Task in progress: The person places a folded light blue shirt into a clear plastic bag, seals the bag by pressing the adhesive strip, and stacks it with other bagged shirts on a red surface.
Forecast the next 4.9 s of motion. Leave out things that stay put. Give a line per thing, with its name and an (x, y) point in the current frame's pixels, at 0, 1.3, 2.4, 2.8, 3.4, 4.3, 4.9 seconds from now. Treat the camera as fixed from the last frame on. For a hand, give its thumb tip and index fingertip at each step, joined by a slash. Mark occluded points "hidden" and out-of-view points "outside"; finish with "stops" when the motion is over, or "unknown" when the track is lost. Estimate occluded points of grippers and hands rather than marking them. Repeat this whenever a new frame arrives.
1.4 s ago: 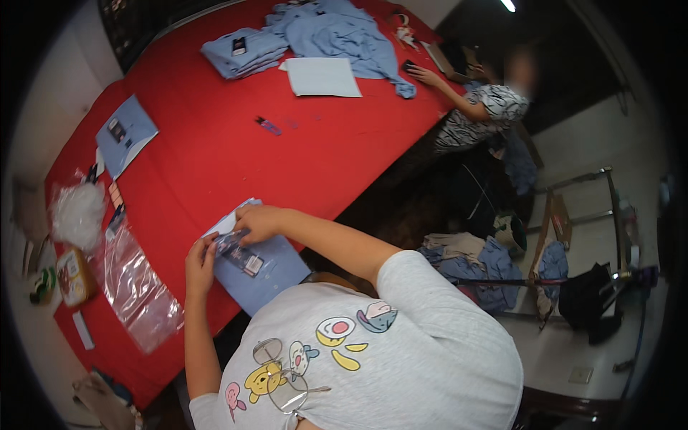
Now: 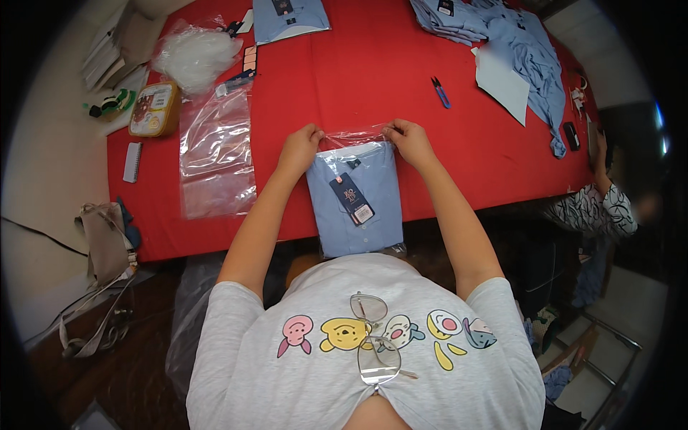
folded light blue shirt in clear bag: (356, 198) (340, 110) (345, 107) (350, 115) (348, 130) (345, 137) (346, 139)
left hand: (320, 132)/(318, 136) (348, 135)/(347, 114) (321, 162)/(325, 145) (340, 160)/(344, 145) (355, 128)/(359, 106) (360, 136)/(356, 104) (363, 143)/(360, 110)
right hand: (385, 130)/(385, 132) (357, 125)/(356, 101) (364, 171)/(364, 165) (329, 155)/(330, 136) (301, 143)/(305, 113) (310, 150)/(309, 126) (351, 234)/(341, 217)

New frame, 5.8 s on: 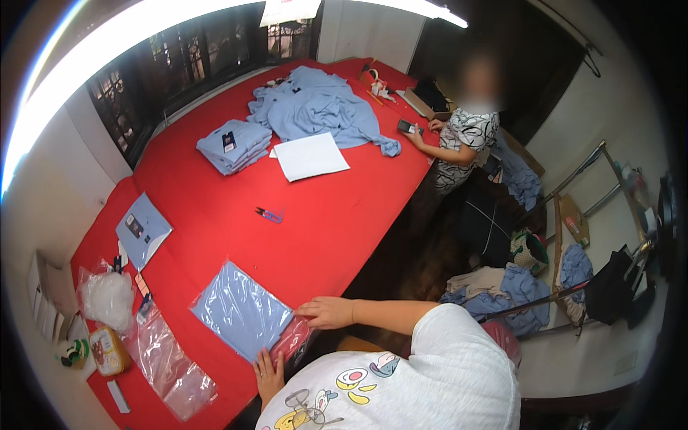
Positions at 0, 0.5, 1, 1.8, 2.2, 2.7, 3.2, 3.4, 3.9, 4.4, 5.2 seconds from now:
folded light blue shirt in clear bag: (243, 310) (243, 311) (243, 312) (245, 312) (246, 311) (240, 309) (238, 310) (238, 311) (236, 310) (247, 313) (185, 214)
left hand: (281, 369)/(278, 352) (275, 370)/(269, 359) (255, 364)/(261, 361) (236, 341)/(245, 345) (236, 335)/(241, 342) (237, 332)/(222, 318) (245, 317)/(229, 300) (246, 318)/(229, 301) (245, 319)/(228, 303) (245, 360)/(236, 355) (238, 358)/(241, 356)
right hand: (317, 328)/(311, 324) (299, 326)/(296, 324) (295, 317)/(293, 320) (281, 299)/(280, 303) (276, 295)/(280, 296) (262, 307)/(257, 289) (253, 323)/(239, 301) (254, 324)/(239, 302) (253, 323)/(239, 301) (294, 342)/(273, 316) (200, 214)/(200, 206)

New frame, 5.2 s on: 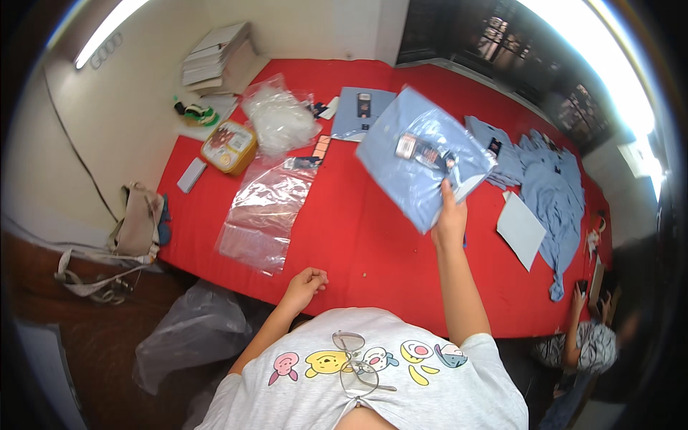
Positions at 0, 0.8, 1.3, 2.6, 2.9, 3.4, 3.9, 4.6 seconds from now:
folded light blue shirt in clear bag: (424, 157) (391, 124) stops
folded light blue shirt with tag: (496, 148) (496, 148) (496, 148) (495, 150) (492, 148) (358, 247) (368, 264) (370, 265)
left hand: (323, 277)/(325, 277) (347, 274)/(348, 272) (452, 233)/(455, 226) (483, 159)/(499, 150) (465, 153)/(483, 149) (329, 280)/(352, 263) (336, 311)/(343, 286) (320, 268)/(316, 243)
right hand: (444, 182)/(445, 172) (413, 281)/(409, 278) (475, 298)/(485, 291) (494, 302)/(500, 292) (494, 300)/(501, 290) (495, 297)/(504, 287) (442, 243)/(455, 230) (396, 266)/(411, 254)

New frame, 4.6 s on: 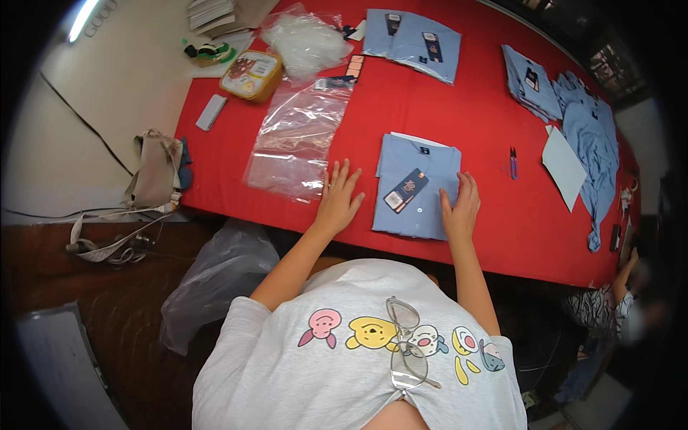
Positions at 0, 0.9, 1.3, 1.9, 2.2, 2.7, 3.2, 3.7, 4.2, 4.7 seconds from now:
clear plastic bag: (300, 138) (306, 136) (317, 137) (299, 138) (297, 143) (425, 70) (454, 88) (498, 138) (503, 128) (471, 165)
clear plastic bag: hidden (287, 138) (287, 138) (287, 138) (286, 145) (352, 157) (342, 155) (347, 152) (352, 150) (348, 146)
left hand: (361, 194)/(356, 167) (314, 167)/(316, 163) (311, 187)/(322, 191) (286, 176)/(283, 176) (266, 193)/(260, 190) (263, 192)/(250, 184) (374, 151)/(365, 124) (355, 151)/(341, 121) (353, 151)/(342, 121) (409, 111)/(396, 90)
right hand: (444, 190)/(459, 176) (328, 167)/(332, 171) (336, 163)/(336, 174) (336, 147)/(339, 164) (320, 93)/(309, 103) (518, 67)/(505, 69) (564, 133)/(558, 156) (583, 204)/(579, 226) (581, 184)/(576, 189) (516, 220)/(520, 218)

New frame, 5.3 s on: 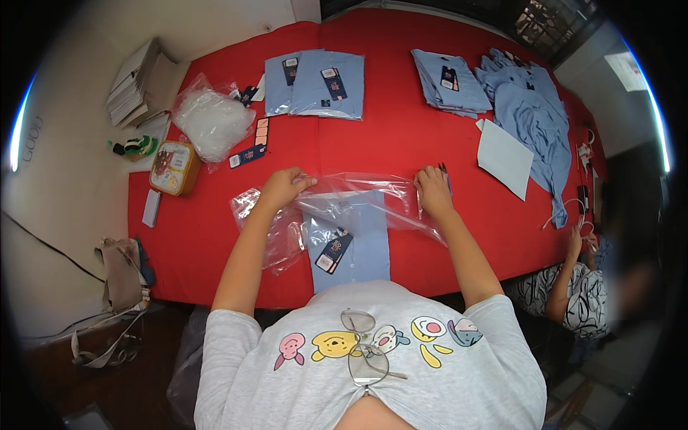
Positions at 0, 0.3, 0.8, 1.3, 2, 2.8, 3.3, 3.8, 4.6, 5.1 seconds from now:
folded light blue shirt with tag: (348, 241) (348, 241) (348, 241) (348, 241) (348, 241) (348, 241) (348, 241) (356, 262) (354, 267) (354, 267)
clear plastic bag: (376, 202) (373, 204) (413, 198) (424, 249) (405, 313) (397, 345) (352, 317) (349, 326) (375, 323) (360, 319)
clear plastic bag: (274, 226) (277, 230) (209, 216) (223, 228) stops
left hand: (313, 182)/(303, 178) (280, 193)/(268, 204) (163, 188)/(161, 191) (269, 223)/(248, 208) (386, 312)/(400, 288) (380, 336)/(378, 341) (345, 288)/(344, 284) (349, 232)/(344, 210) (351, 323)/(345, 321) (329, 317)/(325, 316)
right hand: (417, 180)/(419, 174) (428, 165)/(430, 164) (465, 219)/(467, 209) (452, 263)/(452, 249) (448, 301)/(476, 264) (431, 329)/(429, 334) (377, 316)/(377, 323) (382, 327)/(382, 329) (401, 306)/(398, 305) (385, 286)/(386, 281)

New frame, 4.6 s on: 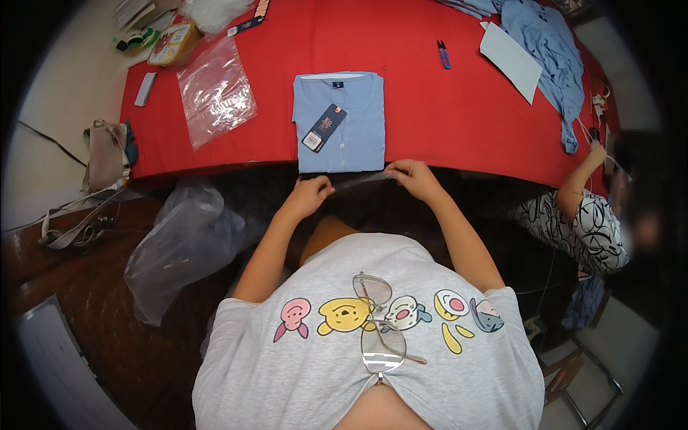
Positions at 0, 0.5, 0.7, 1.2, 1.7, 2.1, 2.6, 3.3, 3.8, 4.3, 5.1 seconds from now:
clear plastic bag: (360, 193) (342, 182) (343, 183) (342, 165) (337, 143) (343, 141) (342, 138) (340, 142) (337, 138) (337, 139) (333, 133)
left hand: (332, 192)/(326, 192) (308, 177)/(304, 176) (296, 167)/(293, 165) (299, 127)/(298, 124) (292, 109)/(290, 102) (325, 101)/(326, 74) (325, 92)/(330, 73) (304, 124)/(300, 119) (304, 106)/(301, 103) (314, 112)/(313, 111) (310, 104)/(310, 105)
right hand: (390, 174)/(387, 174) (373, 141)/(374, 138) (374, 143)/(377, 141) (383, 135)/(386, 133) (371, 126)/(375, 115) (365, 122)/(365, 120) (364, 113)/(364, 110) (376, 113)/(376, 112) (377, 103)/(376, 99) (344, 90)/(346, 93) (353, 73)/(360, 85)

